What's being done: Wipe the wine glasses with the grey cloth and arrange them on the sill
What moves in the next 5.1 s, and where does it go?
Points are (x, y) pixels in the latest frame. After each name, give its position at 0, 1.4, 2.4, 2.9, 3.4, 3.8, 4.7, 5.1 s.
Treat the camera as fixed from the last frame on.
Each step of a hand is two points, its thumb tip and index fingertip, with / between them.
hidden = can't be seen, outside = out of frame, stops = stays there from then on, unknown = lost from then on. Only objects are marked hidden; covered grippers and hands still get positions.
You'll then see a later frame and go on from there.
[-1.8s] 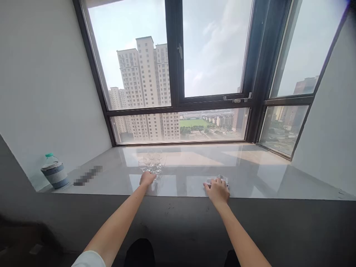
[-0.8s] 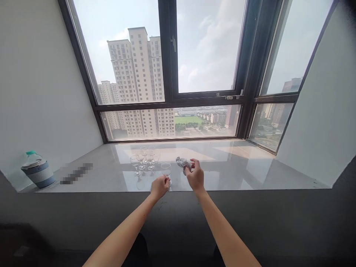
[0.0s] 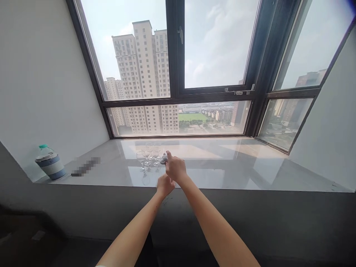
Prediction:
grey cloth: (165, 159) (164, 161) (175, 167) (181, 169) (220, 169) stops
clear wine glass: hidden hidden (166, 175) (164, 174) (166, 171) (170, 172) (197, 153) (203, 151)
left hand: (172, 179)/(172, 179) (173, 179)/(173, 178) (167, 168)/(166, 175) (165, 168)/(164, 175) (167, 169)/(165, 175) (169, 170)/(168, 176) (199, 157)/(196, 159) (204, 155)/(202, 157)
right hand: (167, 163)/(167, 152) (161, 162)/(165, 153) (175, 168)/(180, 160) (181, 171)/(186, 160) (225, 170)/(225, 162) (220, 168)/(230, 162) (223, 171)/(229, 163) (222, 171)/(228, 163)

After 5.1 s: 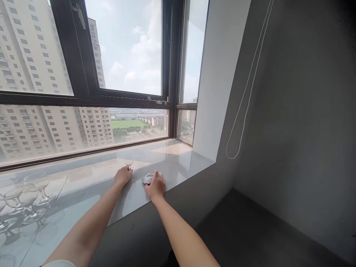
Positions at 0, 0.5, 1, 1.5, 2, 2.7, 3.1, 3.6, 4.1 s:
left hand: (132, 170)/(130, 173) (131, 170)/(130, 170) (125, 173)/(126, 172) (9, 242)/(12, 242) outside outside outside outside outside

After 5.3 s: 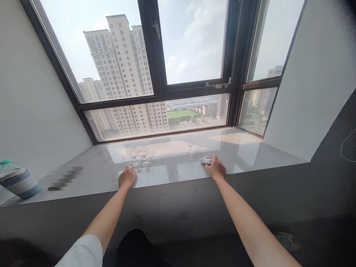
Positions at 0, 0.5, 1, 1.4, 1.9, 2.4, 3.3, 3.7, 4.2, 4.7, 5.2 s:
grey cloth: (207, 160) (207, 160) (207, 161) (207, 160) (207, 160) (207, 160) (207, 160) (208, 160) (207, 160) (208, 161) (198, 155)
clear wine glass: (132, 163) (133, 164) (132, 164) (133, 163) (133, 164) (132, 164) (132, 164) (133, 164) (153, 167) (165, 166) (164, 166)
left hand: (134, 170)/(131, 171) (135, 171)/(133, 173) (135, 169)/(132, 171) (135, 170)/(133, 173) (135, 170)/(133, 172) (135, 170)/(133, 173) (136, 168)/(133, 172) (137, 169)/(134, 173) (158, 172)/(155, 177) (168, 172)/(166, 176) (167, 173)/(166, 174)
right hand: (207, 162)/(212, 157) (207, 162)/(212, 157) (207, 162)/(212, 157) (207, 162)/(212, 157) (207, 162)/(212, 157) (207, 162)/(212, 157) (207, 162)/(212, 158) (207, 162)/(212, 157) (207, 162)/(211, 158) (207, 162)/(211, 158) (197, 157)/(201, 150)

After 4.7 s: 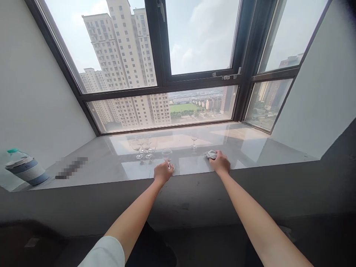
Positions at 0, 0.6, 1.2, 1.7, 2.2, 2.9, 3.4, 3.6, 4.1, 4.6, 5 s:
grey cloth: (212, 155) (202, 149) (162, 151) (160, 156) (162, 153) (159, 155) hidden hidden hidden hidden (158, 156)
right hand: (211, 157)/(215, 152) (201, 151)/(206, 144) (163, 157)/(162, 140) (160, 157)/(159, 147) (163, 150)/(165, 139) (162, 152)/(161, 145) (159, 152)/(162, 139) (157, 155)/(162, 139) (160, 158)/(164, 141) (160, 154)/(163, 142) (159, 152)/(162, 143)

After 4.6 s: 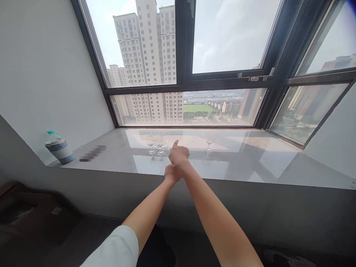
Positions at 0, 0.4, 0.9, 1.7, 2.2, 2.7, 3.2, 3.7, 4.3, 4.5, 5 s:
grey cloth: hidden (171, 154) (171, 153) (175, 152) (186, 157) (181, 168) (235, 165) (239, 164) stops
clear wine glass: hidden hidden hidden (175, 160) (174, 158) (173, 159) (175, 157) (179, 154) (199, 148) (204, 148) (209, 146)
left hand: (181, 169)/(180, 169) (181, 169)/(180, 168) (179, 165)/(176, 159) (178, 165)/(178, 168) (174, 160)/(175, 160) (172, 159)/(173, 159) (176, 161)/(176, 161) (183, 161)/(179, 157) (203, 157)/(199, 151) (209, 156)/(205, 151) (213, 153)/(206, 151)
right hand: (172, 153)/(177, 141) (172, 151)/(176, 141) (172, 149)/(175, 142) (180, 144)/(178, 140) (193, 150)/(194, 147) (189, 157)/(188, 155) (232, 161)/(234, 156) (240, 160)/(240, 159) stops

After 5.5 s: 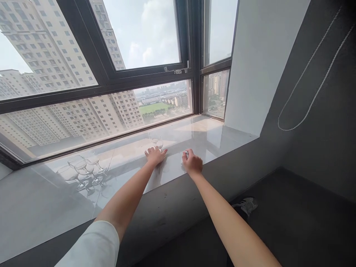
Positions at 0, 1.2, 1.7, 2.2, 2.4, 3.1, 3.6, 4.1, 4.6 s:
clear wine glass: (93, 174) (90, 175) (109, 173) (128, 168) stops
left hand: (166, 150)/(157, 148) (97, 174)/(93, 179) (117, 181)/(118, 184) (134, 177)/(133, 179) stops

